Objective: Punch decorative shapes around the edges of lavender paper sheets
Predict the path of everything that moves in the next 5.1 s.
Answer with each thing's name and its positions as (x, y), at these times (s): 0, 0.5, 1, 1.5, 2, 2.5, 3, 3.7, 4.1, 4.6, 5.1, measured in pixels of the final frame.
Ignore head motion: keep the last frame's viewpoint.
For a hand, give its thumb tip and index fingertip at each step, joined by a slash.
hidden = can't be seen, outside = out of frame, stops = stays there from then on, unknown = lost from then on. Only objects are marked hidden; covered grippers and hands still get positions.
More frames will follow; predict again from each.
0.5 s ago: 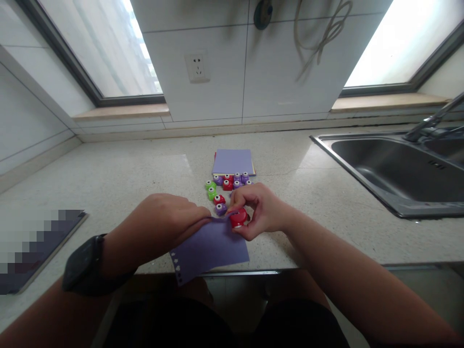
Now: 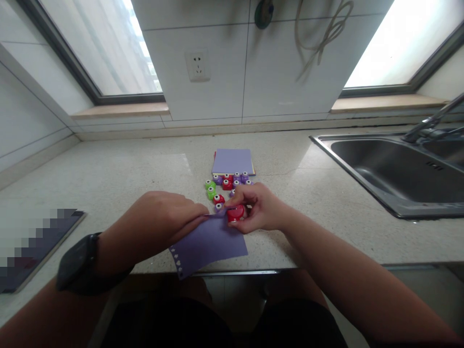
lavender paper sheet with punched edge: (207, 244) (206, 238) (208, 237) (206, 239) (208, 239) (210, 237) (199, 238) (203, 232) stops
red craft punch: (236, 214) (233, 212) (230, 213) (226, 213) (227, 212) (226, 208) (236, 182) (226, 191) (224, 195) (225, 192) (222, 199)
left hand: (203, 220)/(206, 219) (209, 225)/(210, 203) (222, 225)/(219, 217) (224, 225)/(221, 217) (224, 222)/(222, 214) (215, 212)/(224, 203) (208, 192)/(208, 191) (208, 192)/(211, 191) (208, 195)/(213, 193) stops
right hand: (230, 230)/(234, 213) (226, 227)/(229, 212) (225, 223)/(223, 212) (224, 223)/(217, 210) (223, 223)/(224, 206) (223, 222)/(222, 202) (232, 195)/(236, 175) (225, 204)/(221, 181) (225, 206)/(219, 184) (225, 205)/(223, 182) (222, 214)/(219, 188)

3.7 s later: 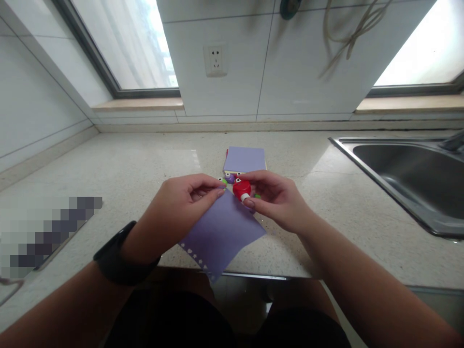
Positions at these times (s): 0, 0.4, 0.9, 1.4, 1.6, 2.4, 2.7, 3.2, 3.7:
lavender paper sheet with punched edge: (218, 232) (218, 233) (218, 234) (219, 234) (219, 232) (211, 246) (204, 250) (206, 252) (205, 256)
red craft punch: (243, 190) (241, 195) (243, 192) (238, 199) (238, 199) (238, 207) (238, 211) stops
left hand: (225, 191)/(226, 190) (224, 193)/(229, 192) (225, 193)/(229, 192) (226, 195)/(231, 193) (226, 197)/(233, 196) (230, 204)/(237, 204) (231, 206)/(236, 204) (234, 204)/(236, 205) (238, 206)/(237, 208)
right hand: (242, 204)/(238, 180) (242, 207)/(236, 183) (242, 206)/(240, 181) (238, 214)/(236, 187) (237, 217)/(238, 190) (238, 226)/(240, 202) (237, 231)/(239, 205) (237, 230)/(240, 203) (236, 232)/(244, 208)

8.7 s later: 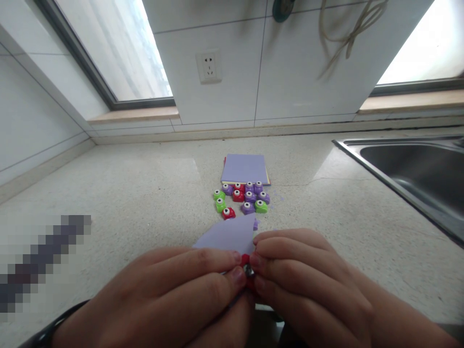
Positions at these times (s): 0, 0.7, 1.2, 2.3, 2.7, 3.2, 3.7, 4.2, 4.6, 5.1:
lavender paper sheet with punched edge: (225, 242) (222, 237) (212, 237) (228, 283) (227, 318) (220, 322) (217, 274) (220, 268) (219, 265) (213, 272)
red craft punch: (248, 271) (242, 250) (249, 230) (262, 210) (264, 229) (271, 223) (274, 207) (276, 198) (279, 204) (268, 224)
left hand: (242, 313)/(255, 300) (232, 305)/(250, 275) (219, 242)/(229, 232) (228, 228)/(223, 238) (232, 232)/(227, 248) (229, 231)/(226, 242) (217, 212)/(216, 221) (211, 217)/(212, 219) (209, 217)/(211, 218) (208, 220)/(208, 222)
right hand: (263, 287)/(272, 303) (256, 266)/(246, 266) (249, 247)/(248, 218) (266, 218)/(258, 208) (243, 245)/(242, 235) (249, 231)/(257, 236) (267, 192)/(268, 198) (275, 209)/(262, 197) (271, 211)/(277, 207) (263, 219)/(273, 224)

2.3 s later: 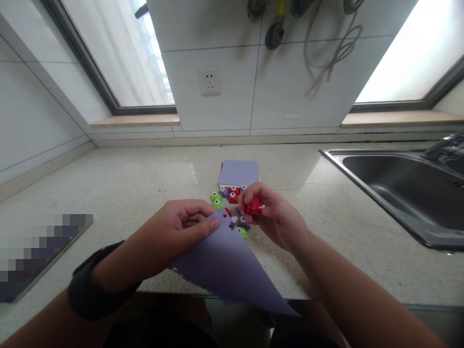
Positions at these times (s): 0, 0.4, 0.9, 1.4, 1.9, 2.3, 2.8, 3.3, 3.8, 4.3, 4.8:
lavender paper sheet with punched edge: (225, 263) (223, 289) (217, 294) (214, 264) (216, 262) (215, 259) (210, 265) (204, 265) (202, 249) (207, 243) (206, 245)
red craft punch: (253, 207) (254, 221) (260, 217) (265, 206) (268, 200) (269, 204) (260, 222) stops
left hand: (225, 219)/(221, 230) (229, 223)/(224, 238) (226, 222)/(223, 233) (215, 210)/(214, 218) (209, 216)/(209, 218) (208, 215)/(209, 217) (207, 218)/(206, 220) (204, 216)/(204, 218) (201, 208)/(202, 208) (204, 216)/(208, 212) (205, 214)/(211, 211)
right hand: (256, 213)/(250, 205) (237, 234)/(236, 225) (242, 223)/(248, 227) (259, 194)/(260, 199) (266, 209)/(255, 199) (263, 211)/(268, 208) (256, 218)/(264, 222) (263, 193)/(263, 194) (265, 192)/(264, 193) (263, 193)/(261, 194) (249, 193)/(248, 195)

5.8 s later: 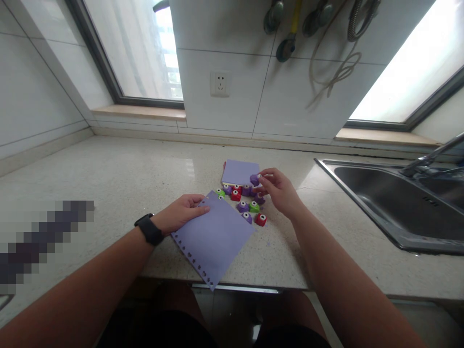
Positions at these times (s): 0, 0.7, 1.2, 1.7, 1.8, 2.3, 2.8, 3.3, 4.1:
lavender paper sheet with punched edge: (212, 237) (214, 237) (213, 243) (214, 249) (214, 250) (212, 251) (213, 249) (217, 243) (216, 241)
purple craft punch: (255, 180) (260, 181) (242, 199) (235, 208) (235, 211) (236, 211) (234, 211) (234, 212) (240, 213)
left hand: (212, 208)/(215, 207) (213, 206)/(217, 206) (215, 211)/(216, 214) (215, 215)/(217, 220) (215, 215)/(217, 219) (216, 216)/(218, 220) (215, 215)/(217, 219) (220, 212)/(221, 215) (218, 218)/(227, 215)
right hand: (258, 178)/(260, 177) (262, 184)/(265, 175) (241, 203)/(240, 191) (234, 217)/(236, 205) (234, 218)/(235, 207) (234, 218)/(234, 206) (233, 218)/(233, 206) (236, 222)/(236, 204) (240, 223)/(236, 206)

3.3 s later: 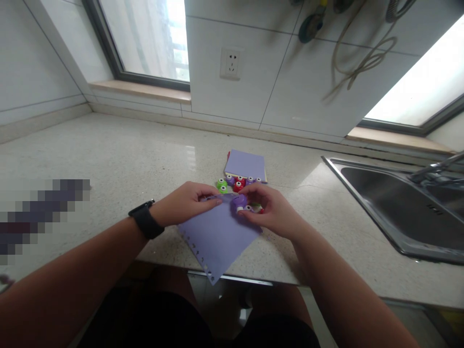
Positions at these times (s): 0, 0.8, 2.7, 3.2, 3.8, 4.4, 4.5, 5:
lavender paper sheet with punched edge: (218, 234) (219, 232) (227, 235) (220, 233) (209, 241) (203, 242) stops
purple craft punch: (239, 204) (245, 205) (253, 223) (267, 183) (264, 179) (251, 191) stops
left hand: (223, 202)/(224, 206) (222, 209)/(231, 206) (218, 221)/(232, 222) (221, 205)/(225, 203) (217, 200)/(218, 199) (212, 201)/(212, 203) stops
right hand: (239, 214)/(240, 196) (244, 216)/(242, 198) (250, 238)/(249, 224) (262, 191)/(262, 176) (258, 184)/(259, 177) (256, 187)/(254, 190) (256, 187)/(254, 190) (255, 192)/(250, 191)

